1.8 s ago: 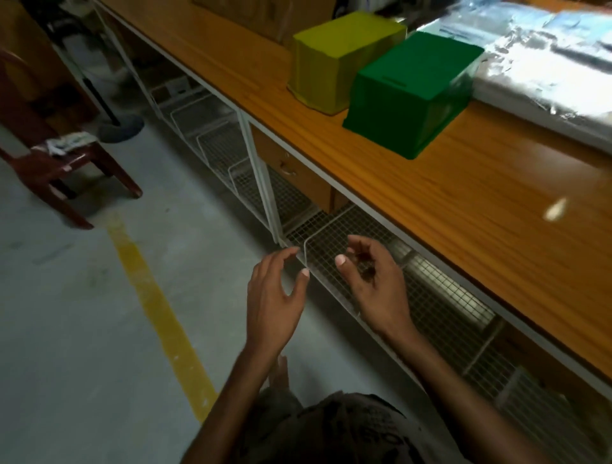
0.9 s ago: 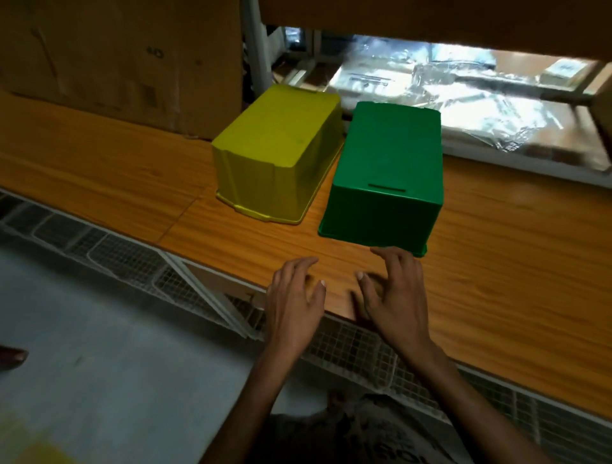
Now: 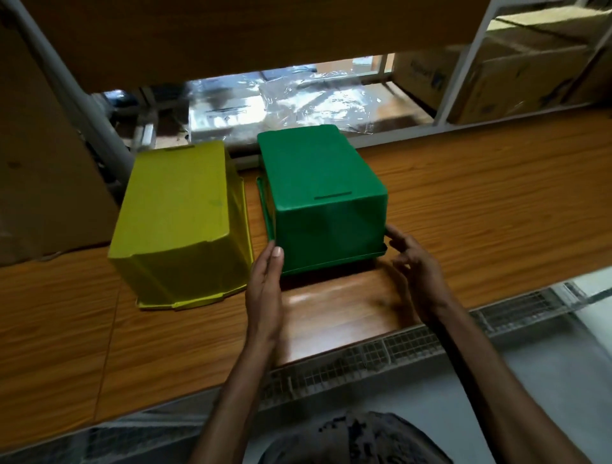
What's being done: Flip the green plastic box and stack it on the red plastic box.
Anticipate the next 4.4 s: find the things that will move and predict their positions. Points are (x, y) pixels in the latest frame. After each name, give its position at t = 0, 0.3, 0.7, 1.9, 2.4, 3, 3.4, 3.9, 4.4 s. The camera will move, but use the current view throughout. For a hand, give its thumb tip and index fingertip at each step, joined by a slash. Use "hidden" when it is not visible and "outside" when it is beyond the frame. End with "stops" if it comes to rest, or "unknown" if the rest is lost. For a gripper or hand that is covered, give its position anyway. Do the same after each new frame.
green plastic box: (322, 199) (348, 156) (372, 143) (367, 212) (379, 231) (420, 255) (505, 330) outside outside
left hand: (282, 251)/(273, 236) (290, 203)/(275, 169) (316, 153)/(299, 115) (319, 218)/(312, 185) (326, 217)/(328, 202) (353, 252)/(352, 212) (442, 287)/(450, 259) (573, 426)/(589, 412) outside
right hand: (400, 259)/(385, 226) (472, 225)/(442, 177) (471, 170)/(495, 138) (452, 221)/(444, 205) (459, 239)/(448, 220) (514, 286)/(518, 256) outside outside outside

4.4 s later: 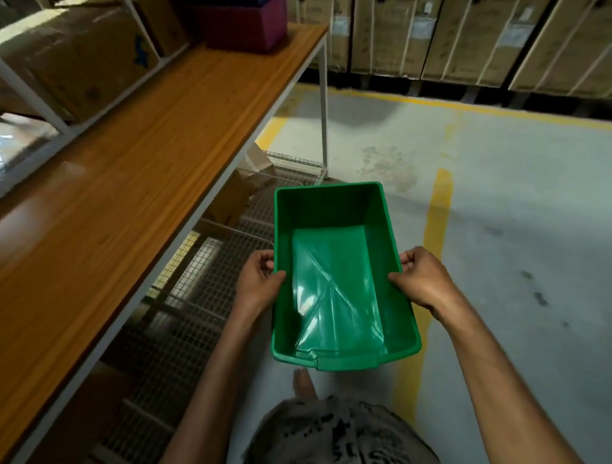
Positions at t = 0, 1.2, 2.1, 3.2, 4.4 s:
green plastic box: (338, 276) (413, 178) (402, 70) outside outside
left hand: (281, 274)/(280, 257) (384, 149)/(382, 139) (377, 47)/(373, 38) outside outside
right hand: (390, 273)/(396, 265) (459, 169)/(460, 160) (439, 50)/(442, 41) outside outside

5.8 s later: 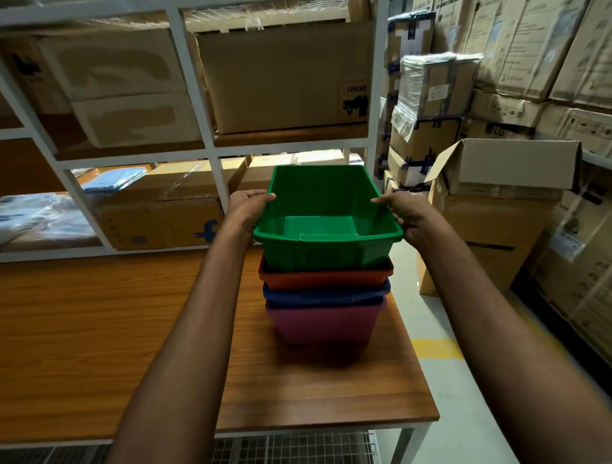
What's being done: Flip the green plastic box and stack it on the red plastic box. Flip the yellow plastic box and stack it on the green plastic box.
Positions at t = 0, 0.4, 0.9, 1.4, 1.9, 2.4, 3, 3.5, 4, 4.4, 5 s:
left hand: (273, 198)/(272, 194) (267, 214)/(267, 207) (241, 255)/(249, 248) (273, 390)/(271, 374) outside outside outside outside outside outside outside
right hand: (371, 205)/(379, 201) (374, 217)/(378, 214) (393, 260)/(394, 255) (365, 387)/(364, 376) outside outside outside outside outside outside outside

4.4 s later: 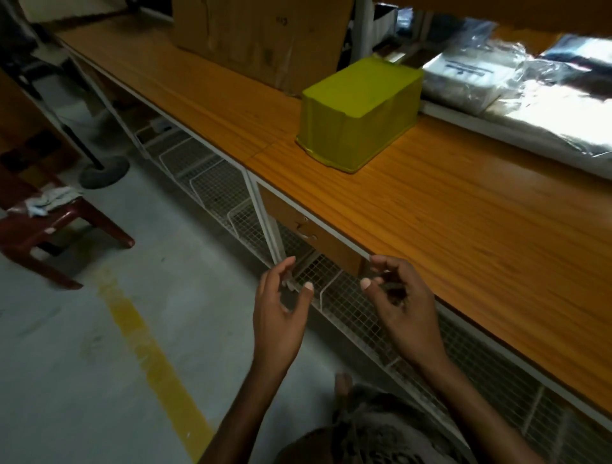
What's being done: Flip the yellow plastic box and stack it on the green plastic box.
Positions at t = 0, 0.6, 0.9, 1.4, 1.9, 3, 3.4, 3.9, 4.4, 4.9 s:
yellow plastic box: (360, 113) (360, 113) (360, 113) (354, 99) (365, 83) (355, 70) (359, 132) (386, 136) (420, 228) outside
left hand: (309, 280)/(297, 254) (304, 156)/(298, 140) (304, 135)/(292, 116) (299, 89)/(300, 79) (306, 19)/(311, 1) (307, 77)/(311, 71) (313, 56)/(321, 66) (316, 109)/(332, 91) (334, 187)/(361, 163) (377, 413)/(421, 419)
right hand: (367, 278)/(372, 257) (343, 162)/(351, 147) (342, 156)/(363, 142) (338, 134)/(368, 94) (400, 34)/(401, 21) (333, 61)/(349, 42) (381, 92)/(376, 97) (366, 167)/(387, 149) (368, 308)/(401, 297) outside

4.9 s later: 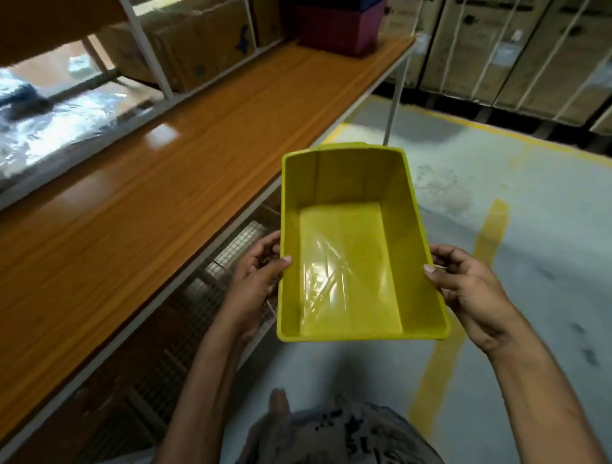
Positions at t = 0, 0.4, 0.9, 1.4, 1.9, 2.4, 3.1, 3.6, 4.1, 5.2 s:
yellow plastic box: (354, 245) (425, 259) (461, 189) (491, 103) (502, 28) outside outside outside outside outside
left hand: (289, 262)/(288, 235) (376, 239)/(383, 230) (426, 164)/(427, 161) (458, 106)/(450, 92) (479, 36)/(477, 9) outside outside outside outside outside
right hand: (422, 272)/(419, 251) (483, 278)/(481, 265) (512, 199)/(510, 194) (531, 129)/(535, 113) (533, 54)/(541, 35) outside outside outside outside outside

